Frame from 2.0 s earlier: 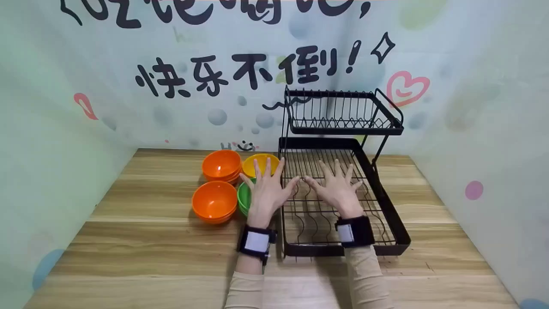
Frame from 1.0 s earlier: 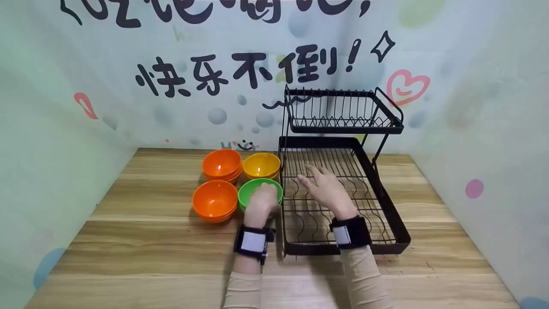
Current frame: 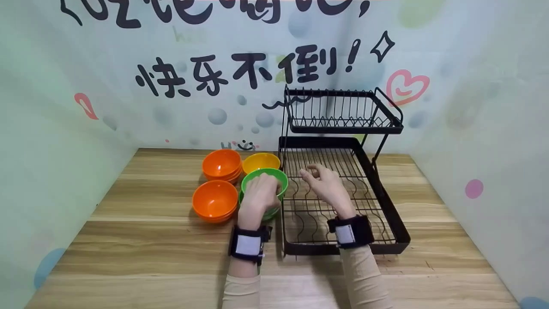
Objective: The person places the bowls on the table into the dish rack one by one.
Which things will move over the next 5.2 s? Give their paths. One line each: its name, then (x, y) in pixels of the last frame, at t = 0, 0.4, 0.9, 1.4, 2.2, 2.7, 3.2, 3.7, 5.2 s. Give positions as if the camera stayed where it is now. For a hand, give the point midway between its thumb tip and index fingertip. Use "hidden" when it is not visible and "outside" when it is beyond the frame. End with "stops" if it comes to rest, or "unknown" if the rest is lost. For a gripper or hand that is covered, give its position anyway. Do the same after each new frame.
green plastic bowl: (264, 186) (279, 173) (293, 168) (301, 166) (310, 159) (312, 160) (310, 162) (311, 162) (307, 174)
left hand: (274, 194) (283, 188) (296, 185) (299, 182) (283, 187) (281, 194) stops
right hand: (302, 162) (302, 158) (307, 156) (311, 155) (320, 149) (319, 151) (315, 152) (313, 148) (309, 158)

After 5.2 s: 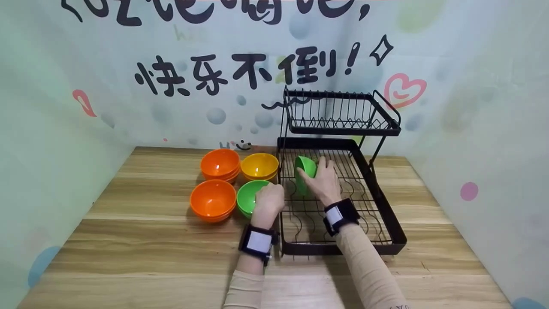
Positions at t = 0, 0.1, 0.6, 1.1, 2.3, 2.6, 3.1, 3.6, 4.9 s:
green plastic bowl: (256, 198) (256, 198) (256, 198) (256, 198) (256, 198) (256, 198) (258, 197) (259, 197) (277, 174)
left hand: (279, 192) (280, 193) (280, 192) (279, 192) (281, 198) (277, 203) (269, 204) (270, 200) (273, 183)

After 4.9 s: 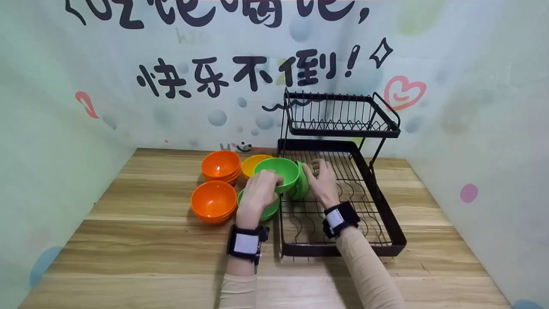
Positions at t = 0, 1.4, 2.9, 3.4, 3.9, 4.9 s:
green plastic bowl: (277, 175) (298, 162) (322, 157) (331, 156) (332, 159) (323, 172)
left hand: (273, 184) (291, 174) (281, 191) (279, 197) stops
right hand: (306, 157) (313, 147) (339, 147) (345, 149) (338, 150) (321, 158)

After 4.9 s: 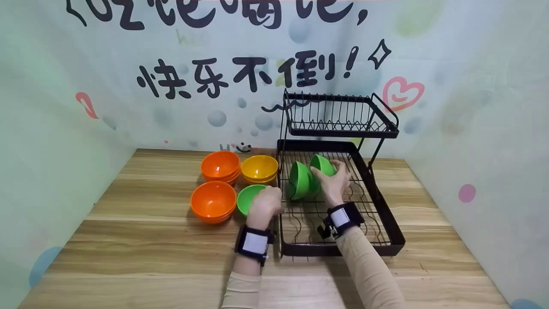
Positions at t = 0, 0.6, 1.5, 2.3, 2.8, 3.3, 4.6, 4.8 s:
green plastic bowl: (323, 173) (318, 177) (314, 181) (313, 181) (314, 181) (313, 186) stops
left hand: (279, 200) (278, 200) (279, 201) (279, 202) (277, 202) (273, 203) (268, 208) (268, 206)

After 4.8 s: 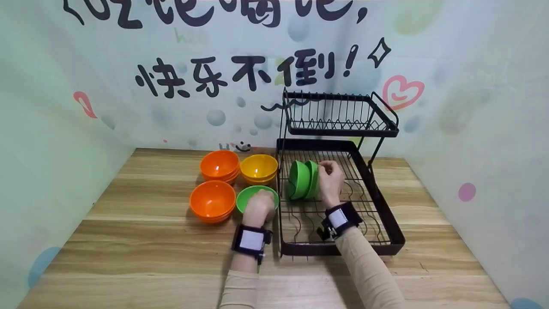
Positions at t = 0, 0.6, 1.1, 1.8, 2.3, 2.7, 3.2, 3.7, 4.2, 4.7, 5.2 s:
green plastic bowl: (257, 202) (257, 205) (259, 199) (278, 172) (288, 166) (290, 166) (294, 164) (300, 161) (309, 158) (319, 157) (337, 155)
left hand: (268, 205) (266, 199) (265, 194) (277, 183) (285, 179) (288, 180) (289, 178) (286, 173) (282, 187) (280, 197) (279, 197)
right hand: (318, 159) (316, 160) (315, 159) (307, 153) (304, 153) (305, 151) (308, 151) (314, 150) (325, 147) (336, 149) (351, 150)

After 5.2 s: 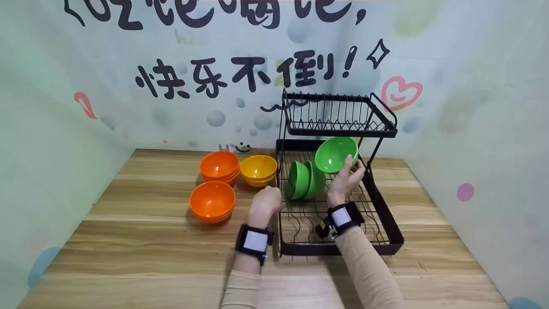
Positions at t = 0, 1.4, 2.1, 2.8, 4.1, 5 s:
green plastic bowl: (336, 155) (339, 164) (333, 171) (330, 172) (325, 177) (324, 180)
right hand: (350, 151) (341, 157) (333, 162) (330, 163) (327, 163) (325, 164)

